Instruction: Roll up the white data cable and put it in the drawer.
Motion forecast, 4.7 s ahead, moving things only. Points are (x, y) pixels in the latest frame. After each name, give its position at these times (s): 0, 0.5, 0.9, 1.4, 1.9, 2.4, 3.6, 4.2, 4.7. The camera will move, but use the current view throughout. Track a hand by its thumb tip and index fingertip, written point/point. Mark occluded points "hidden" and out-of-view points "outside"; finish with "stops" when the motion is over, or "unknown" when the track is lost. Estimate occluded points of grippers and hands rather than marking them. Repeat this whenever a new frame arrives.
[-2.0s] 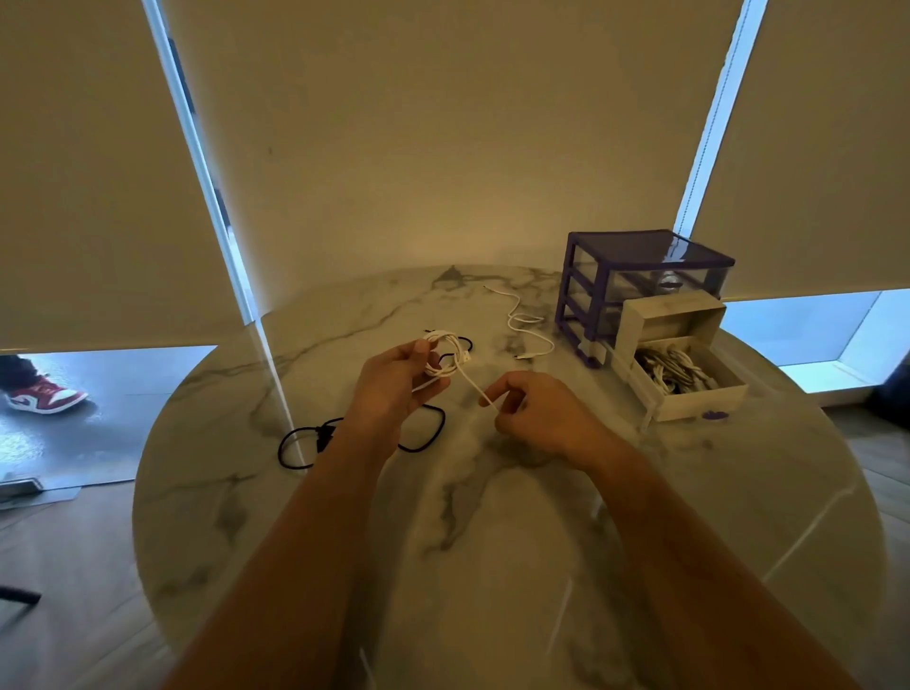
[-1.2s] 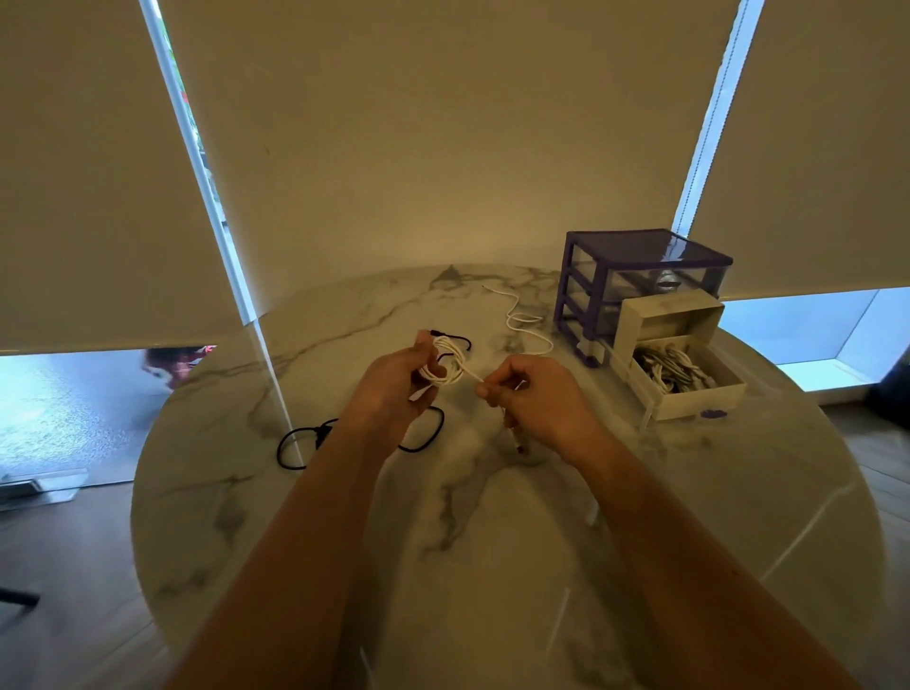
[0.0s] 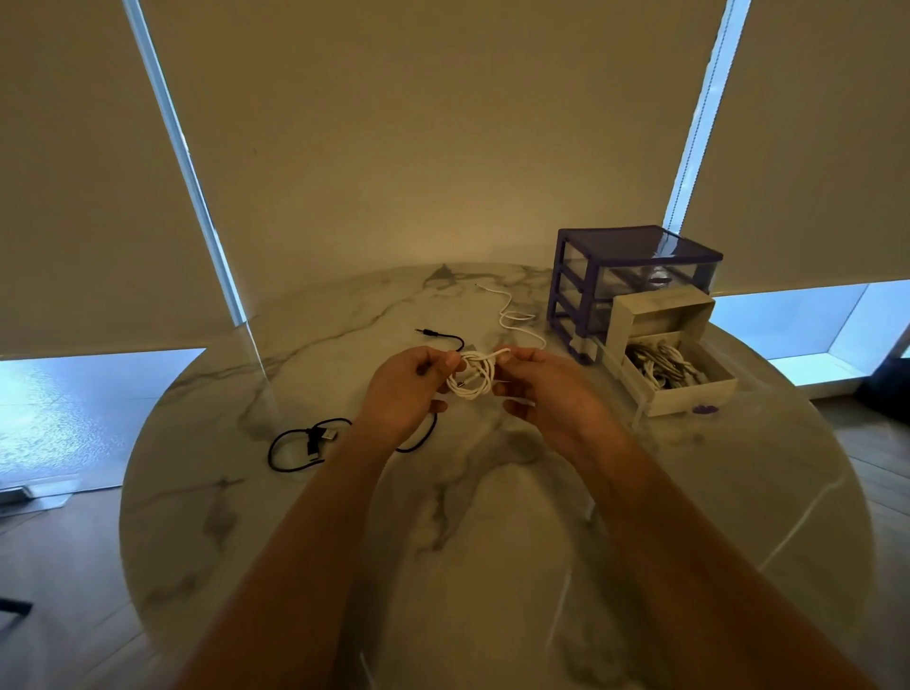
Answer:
white data cable: (472, 373) (469, 367) (473, 383) (477, 384) (459, 377) (456, 359) (462, 349) (602, 352) (680, 346)
left hand: (452, 350)/(461, 362) (447, 342)/(455, 356) (463, 349)/(470, 374) (471, 359)/(480, 384) (445, 344)/(458, 359) (437, 342)/(441, 333) (445, 337)/(458, 335) (581, 350)/(580, 349) (657, 366)/(623, 351)
right hand: (500, 358)/(488, 353) (488, 357)/(471, 355) (468, 387)/(477, 365) (463, 396)/(478, 354) (462, 415)/(463, 385) (462, 376)/(461, 372) (476, 361)/(474, 352) (623, 345)/(636, 340) (705, 342)/(706, 342)

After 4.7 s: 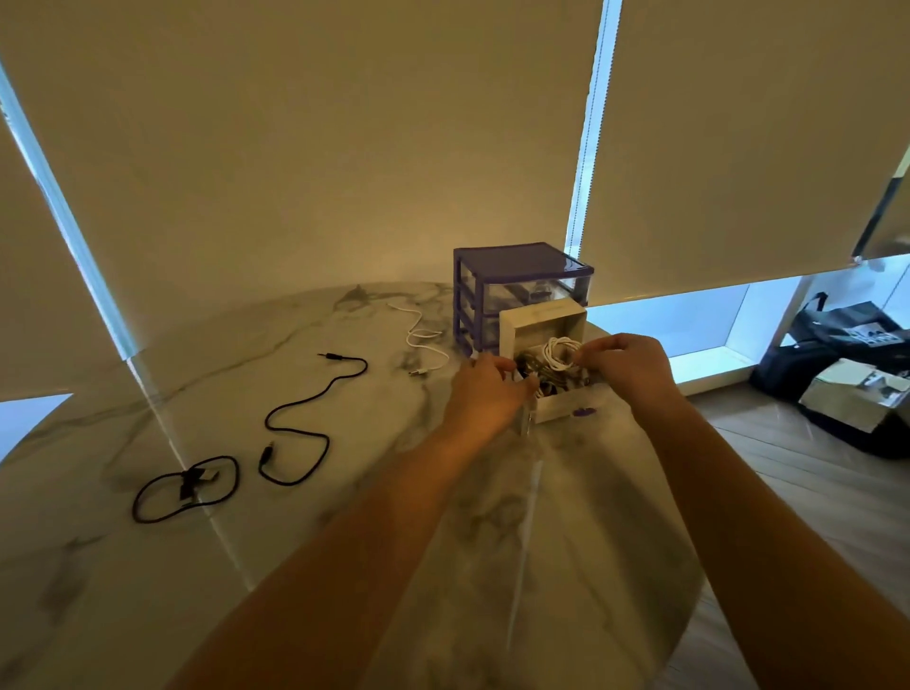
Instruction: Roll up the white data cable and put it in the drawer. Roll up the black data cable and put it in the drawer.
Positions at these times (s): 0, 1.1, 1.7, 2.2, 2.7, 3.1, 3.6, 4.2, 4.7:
short black USB cable: (188, 487) (188, 487) (188, 487) (188, 487) (209, 487) (275, 422) (347, 364) (348, 387) (297, 382)
left hand: (538, 376)/(512, 362) (539, 379)/(514, 366) (381, 382)/(385, 378) (209, 453)/(207, 447) (242, 446)/(233, 450) (250, 431)/(261, 418) (316, 369)/(321, 345) (333, 363)/(345, 385) (264, 346)/(290, 329)
right hand: (578, 350)/(581, 350) (585, 363)/(590, 361) (417, 383)/(416, 385) (285, 442)/(288, 444) (237, 460)/(254, 444) (329, 378)/(330, 381) (406, 364)/(379, 370) (386, 355)/(379, 355) (351, 405)/(329, 382)

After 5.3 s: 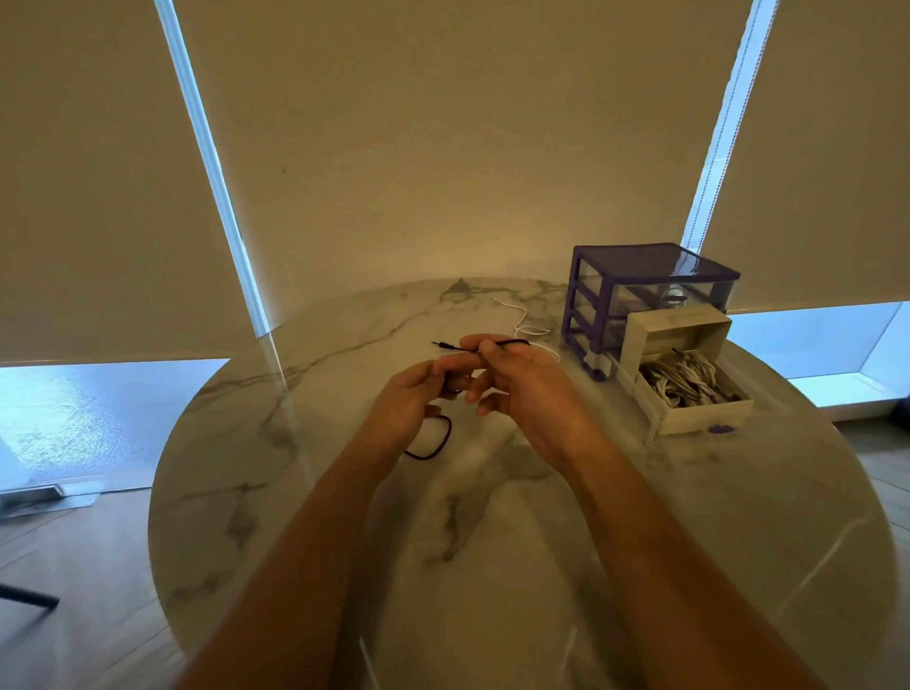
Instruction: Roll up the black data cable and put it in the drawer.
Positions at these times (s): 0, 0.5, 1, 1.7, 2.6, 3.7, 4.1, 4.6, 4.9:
short black USB cable: (481, 359) (465, 383) (450, 389) (459, 386) (462, 390) (463, 367) (468, 367) (468, 371) (451, 384)
left hand: (441, 364)/(467, 365) (445, 355)/(460, 384) (434, 350)/(458, 376) (447, 363)/(453, 352) (447, 362)/(461, 376) (441, 360)/(448, 357) (447, 363)/(455, 363) (450, 363)/(457, 363) (438, 354)/(442, 353)
right hand: (484, 346)/(458, 346) (483, 350)/(493, 356) (463, 367)/(455, 367) (481, 370)/(465, 379) (474, 370)/(462, 371) (507, 354)/(493, 350) (495, 356)/(477, 348) (456, 381)/(445, 370) (448, 425)/(448, 386)

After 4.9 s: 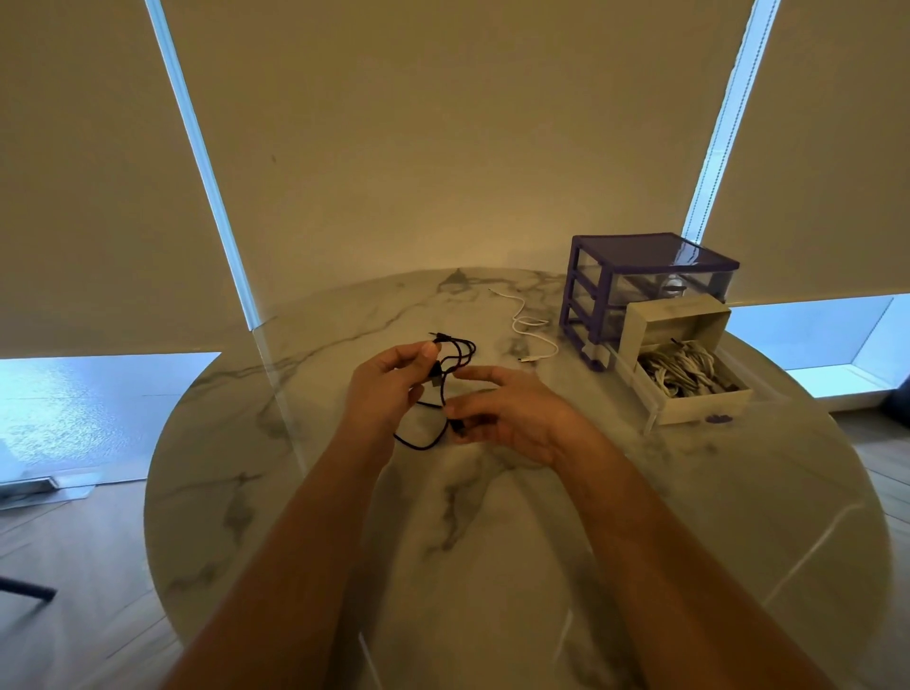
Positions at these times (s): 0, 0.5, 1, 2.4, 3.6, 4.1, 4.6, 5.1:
left hand: (434, 344)/(438, 343) (423, 339)/(429, 338) (426, 342)/(435, 340) (443, 356)/(454, 366) (442, 353)/(450, 355) (434, 362)/(449, 347) (441, 345)/(453, 353) (446, 354)/(457, 357)
right hand: (445, 416)/(444, 376) (439, 415)/(430, 401) (452, 379)/(449, 375) (490, 353)/(491, 339) (450, 410)/(452, 390) (462, 382)/(459, 381) (466, 378)/(464, 371) (473, 369)/(465, 357)

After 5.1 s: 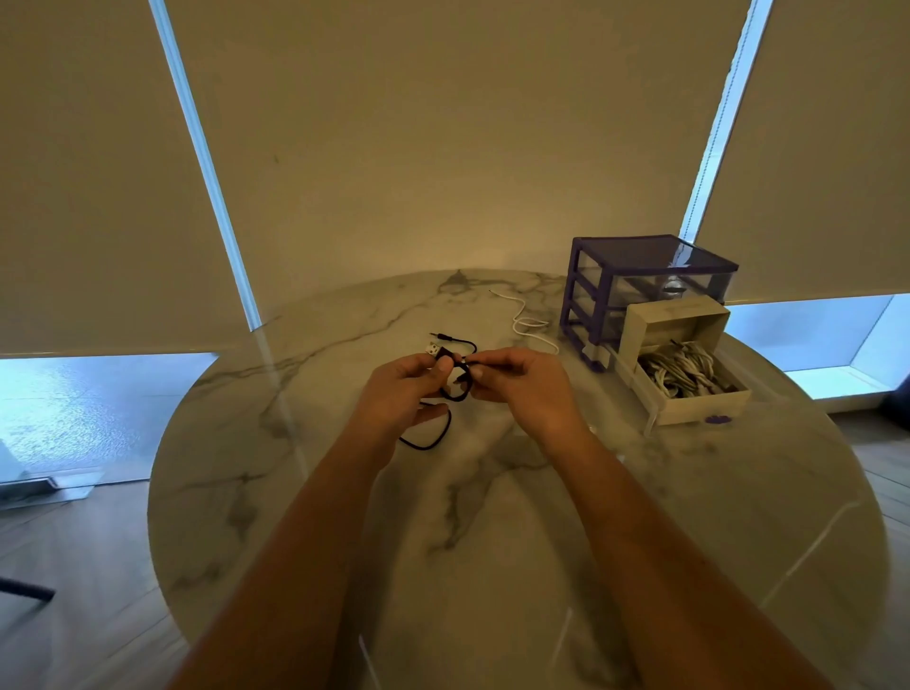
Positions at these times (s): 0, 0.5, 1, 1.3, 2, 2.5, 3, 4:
short black USB cable: (454, 374) (447, 371) (451, 369) (447, 362) (465, 366) (487, 367) (666, 370) (697, 386)
left hand: (449, 354)/(460, 358) (446, 349)/(451, 349) (447, 353)/(459, 361) (439, 347)/(450, 355) (453, 360)/(452, 367) (475, 359)/(471, 369) (641, 371)/(639, 365) (669, 383)/(641, 365)
right hand: (476, 370)/(467, 358) (455, 373)/(451, 363) (453, 374)/(453, 375) (451, 370)/(450, 376) (475, 361)/(474, 350) (500, 359)/(493, 343) (691, 361)/(689, 349) (719, 367)/(729, 376)

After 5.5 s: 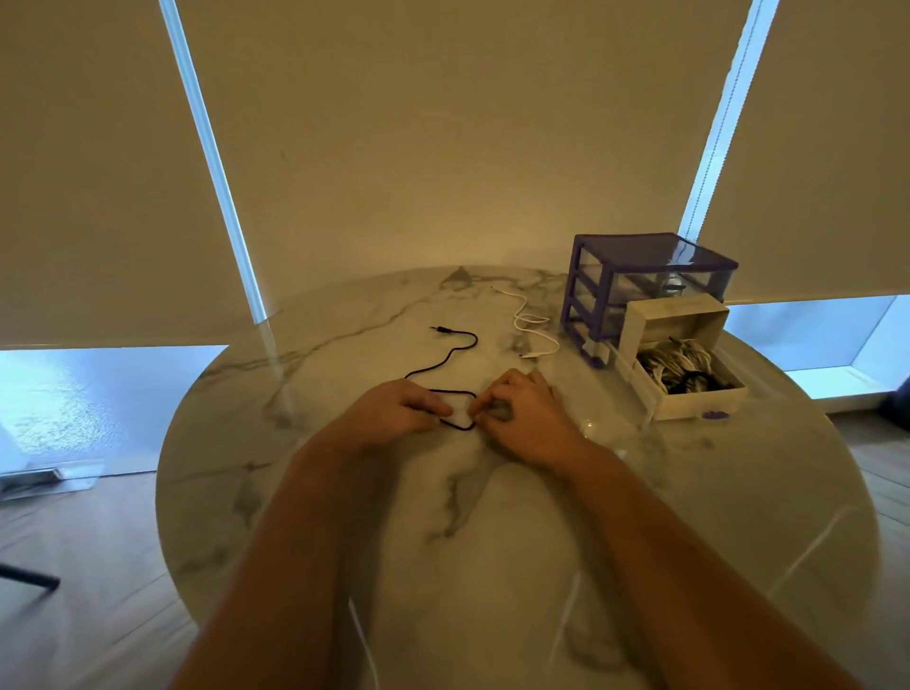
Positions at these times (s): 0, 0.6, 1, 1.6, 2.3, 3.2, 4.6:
long black cable with slim plugs: (442, 387) (481, 387) (468, 364) (481, 370) (490, 366) (427, 356) (457, 352)
left hand: (433, 419)/(446, 408) (454, 362)/(464, 392) (414, 324)/(440, 312) (453, 354)/(477, 361) (462, 350)/(460, 377) (367, 305)/(393, 288) (421, 322)/(429, 345)
right hand: (472, 410)/(465, 408) (502, 352)/(500, 356) (485, 371)/(467, 371) (505, 344)/(480, 353) (519, 325)/(516, 324) (456, 381)/(463, 384) (486, 391)/(480, 384)

